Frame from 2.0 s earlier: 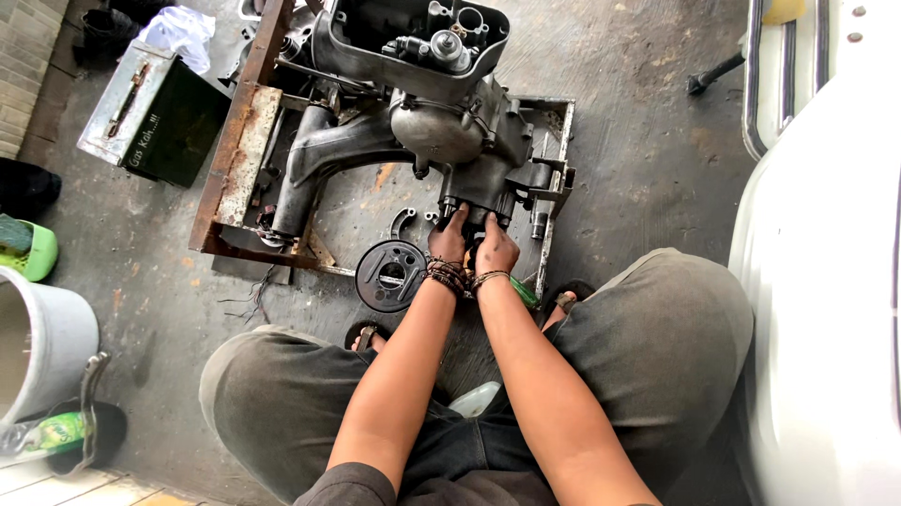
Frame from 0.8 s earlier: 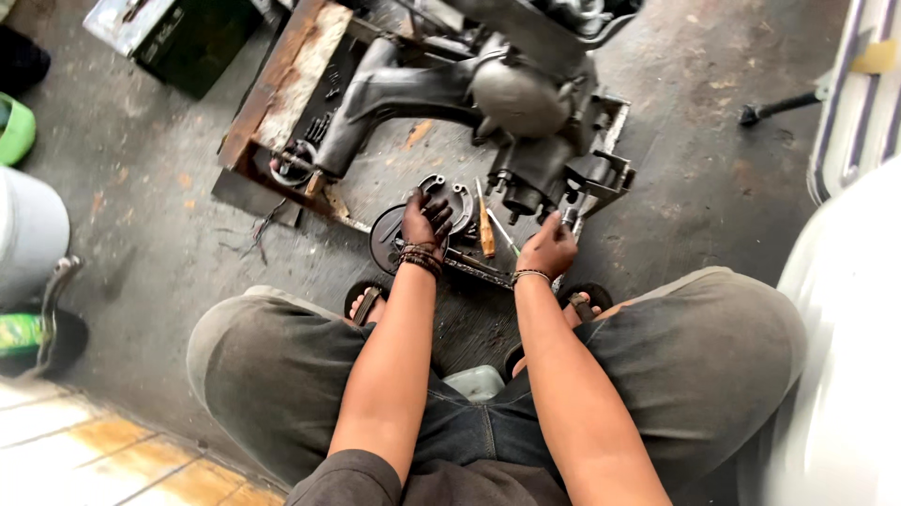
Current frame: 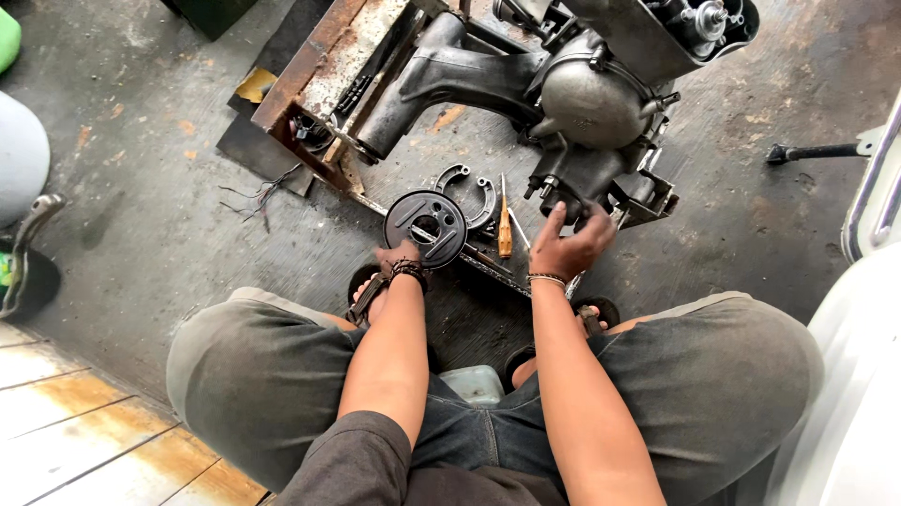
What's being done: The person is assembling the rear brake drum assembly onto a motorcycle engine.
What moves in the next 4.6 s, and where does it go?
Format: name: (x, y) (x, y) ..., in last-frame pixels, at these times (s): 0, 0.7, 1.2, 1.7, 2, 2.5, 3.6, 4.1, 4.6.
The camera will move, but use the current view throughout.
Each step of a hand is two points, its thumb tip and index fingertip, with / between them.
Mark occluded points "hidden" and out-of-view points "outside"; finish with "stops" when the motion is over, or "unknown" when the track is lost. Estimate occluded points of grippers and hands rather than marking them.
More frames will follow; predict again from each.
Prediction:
black round brake backing plate: (425, 229) (445, 217) (506, 243) (538, 238) (546, 227) (553, 203) (553, 213) (558, 206) (561, 207)
left hand: (404, 237)/(379, 247) (410, 216)/(406, 210) (512, 244)/(505, 244) (489, 223)/(479, 218) (505, 231)/(500, 222) (516, 218)/(504, 205) (508, 208)/(498, 187) (516, 216)/(504, 199) (519, 217)/(505, 198)
right hand: (562, 202)/(587, 201) (581, 204)/(596, 201) (519, 282)/(529, 267) (583, 253)/(589, 240) (603, 244)/(605, 234) (594, 254)/(601, 252) (599, 227)/(603, 208) stops

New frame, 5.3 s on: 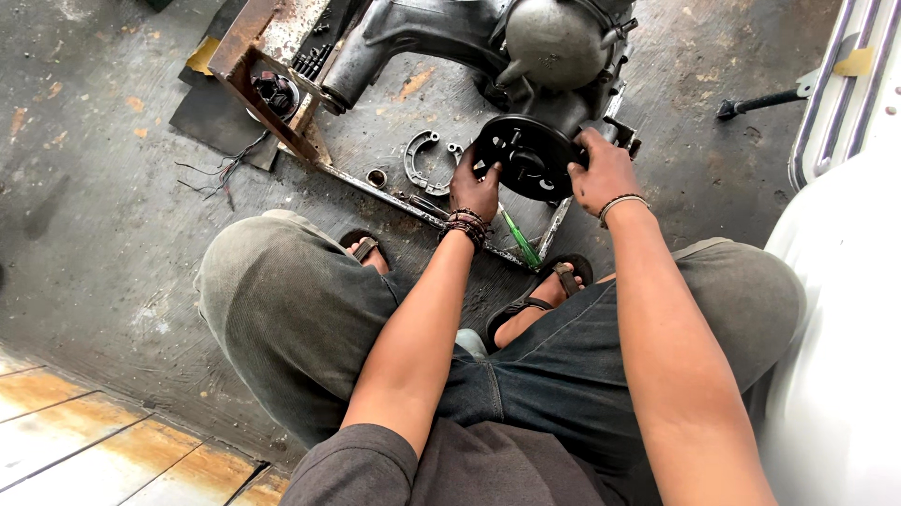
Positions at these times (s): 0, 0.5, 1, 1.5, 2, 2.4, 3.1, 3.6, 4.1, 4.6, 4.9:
black round brake backing plate: (529, 157) (535, 150) (539, 147) (541, 142) stops
left hand: (495, 164)/(481, 138) (509, 161)/(496, 134) (518, 139)/(496, 133) (537, 132)/(502, 142) (538, 145)/(514, 149) (552, 143)/(527, 152) (557, 144)/(529, 153) (559, 150)/(528, 155) (560, 151)/(529, 153) (559, 148)/(528, 153) (554, 145)/(527, 152)
right hand: (573, 165)/(576, 148) (577, 160)/(581, 148) (583, 151)/(587, 139) (572, 169)/(594, 155) (575, 160)/(594, 154) (575, 155)/(596, 159) (571, 164)/(600, 164) (575, 160)/(600, 160) (576, 165)/(601, 165) (572, 155)/(595, 158) (572, 154)/(594, 160)

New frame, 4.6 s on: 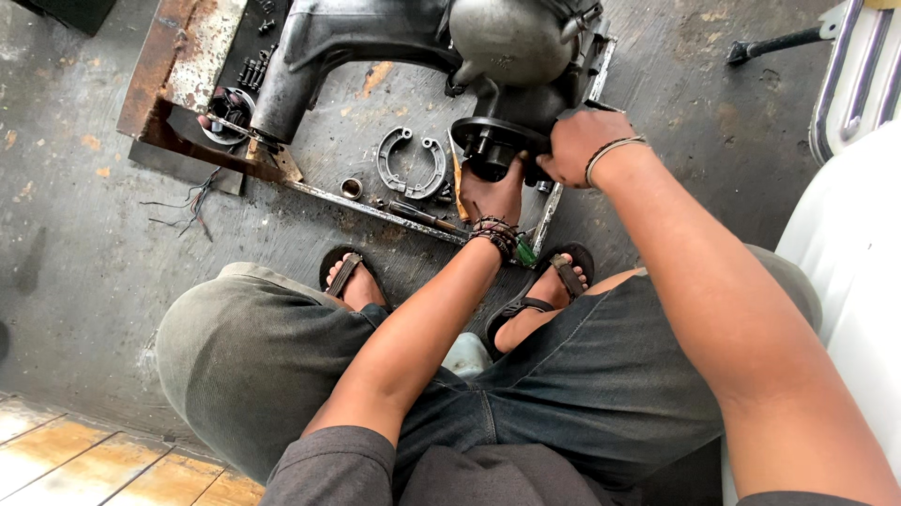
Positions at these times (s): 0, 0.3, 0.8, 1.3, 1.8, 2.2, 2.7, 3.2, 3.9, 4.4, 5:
left hand: (529, 151)/(498, 157) (522, 149)/(495, 157) (524, 148)/(496, 156) (525, 146)/(496, 154) (517, 147)/(499, 148) (513, 150)/(489, 150) (472, 162)/(495, 158) (498, 144)/(506, 159) (497, 143)/(504, 164) (448, 162)/(474, 163) (482, 133)/(488, 136)
right hand: (544, 158)/(572, 156) (545, 156)/(572, 158) (544, 156)/(575, 169) (540, 158)/(572, 157) (535, 152)/(578, 150) (533, 153)/(572, 146) (536, 155)/(576, 152) (538, 169)/(569, 151) (533, 150)/(558, 143) (535, 152)/(562, 148) (534, 151)/(566, 145)

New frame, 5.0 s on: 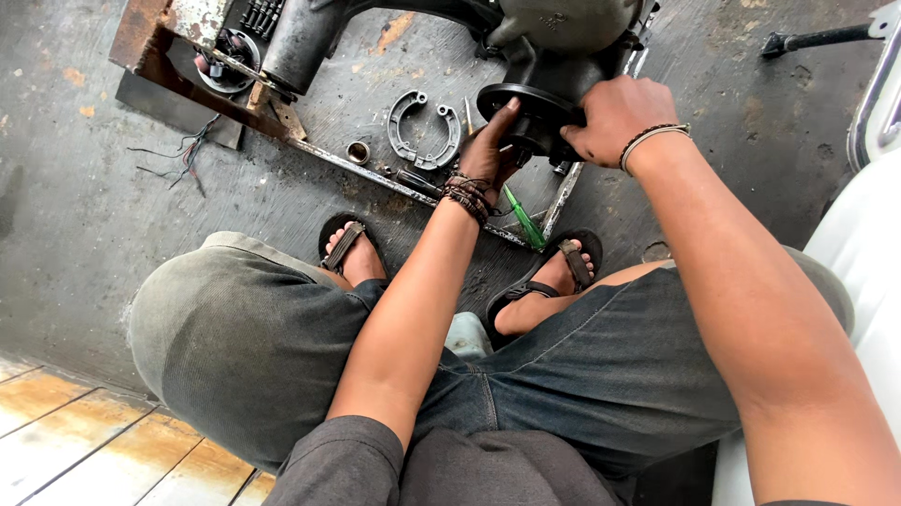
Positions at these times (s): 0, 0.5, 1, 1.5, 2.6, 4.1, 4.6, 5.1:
left hand: (516, 103)/(519, 107) (517, 100)/(519, 104) (515, 103)/(521, 113) (551, 126)/(538, 127) (550, 125)/(535, 131) (548, 128)/(523, 128) (545, 130)/(522, 130) (418, 152)/(421, 152)
right hand: (568, 128)/(601, 124) (570, 149)/(607, 131) (559, 134)/(584, 122) (564, 131)/(589, 125) (569, 119)/(589, 104) (542, 110)/(576, 90) stops

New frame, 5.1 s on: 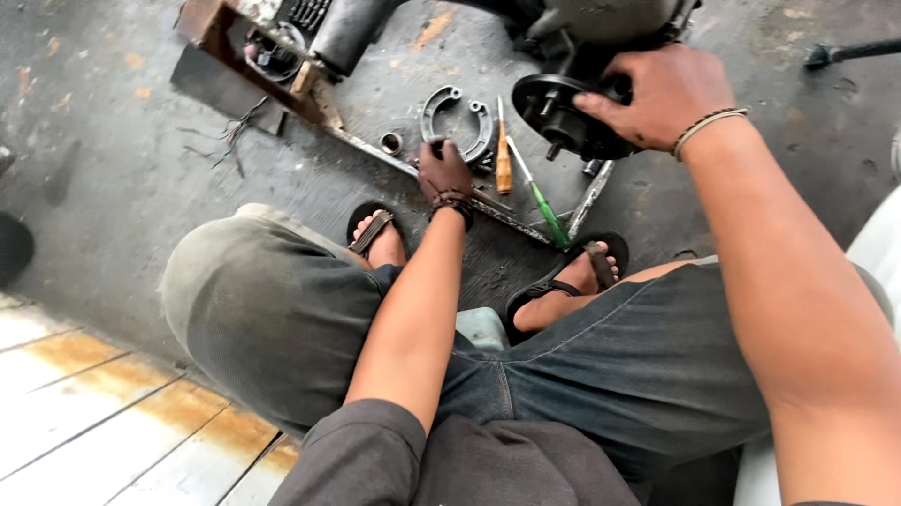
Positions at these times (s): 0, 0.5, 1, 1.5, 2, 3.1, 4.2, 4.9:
left hand: (447, 142)/(450, 143) (421, 103)/(431, 112) (443, 171)/(444, 165) (452, 175)/(457, 176) (459, 174)/(445, 173) (462, 140)/(459, 142) (514, 149)/(507, 141) (512, 139)/(503, 139)
right hand: (577, 99)/(608, 81) (513, 100)/(542, 81) (471, 170)/(478, 166) (482, 177)/(479, 182) (476, 172)/(477, 177) (481, 167)/(487, 170) (567, 146)/(566, 149) (583, 135)/(591, 139)

